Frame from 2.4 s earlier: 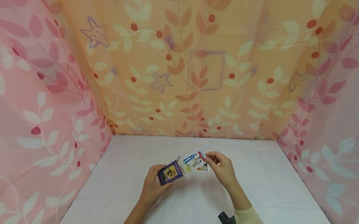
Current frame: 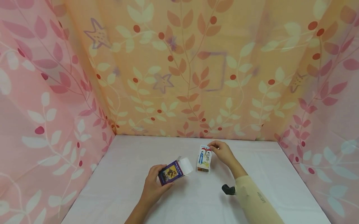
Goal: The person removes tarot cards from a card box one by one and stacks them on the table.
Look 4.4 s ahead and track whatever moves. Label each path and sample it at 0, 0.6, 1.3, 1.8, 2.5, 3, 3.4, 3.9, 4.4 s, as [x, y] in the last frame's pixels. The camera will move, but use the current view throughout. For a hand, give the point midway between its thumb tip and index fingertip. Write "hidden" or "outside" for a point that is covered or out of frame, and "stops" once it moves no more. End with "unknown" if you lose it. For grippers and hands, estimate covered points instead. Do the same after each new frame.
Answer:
right hand: [209, 147] [208, 150] [206, 153] [206, 153] [206, 154] [206, 154] [208, 154] [211, 154] [212, 157]

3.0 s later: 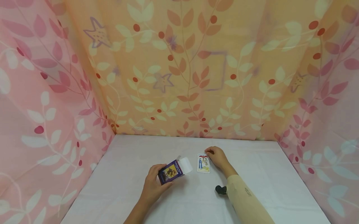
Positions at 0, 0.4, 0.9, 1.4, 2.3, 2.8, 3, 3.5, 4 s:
purple tarot card box: [171, 172] [171, 171] [172, 170] [172, 167] [174, 164] stops
left hand: [169, 175] [169, 174] [171, 173] [170, 169] [172, 166] stops
right hand: [206, 153] [208, 154] [211, 154] [212, 156] [218, 167] [220, 171] [221, 172] [223, 174] [224, 175]

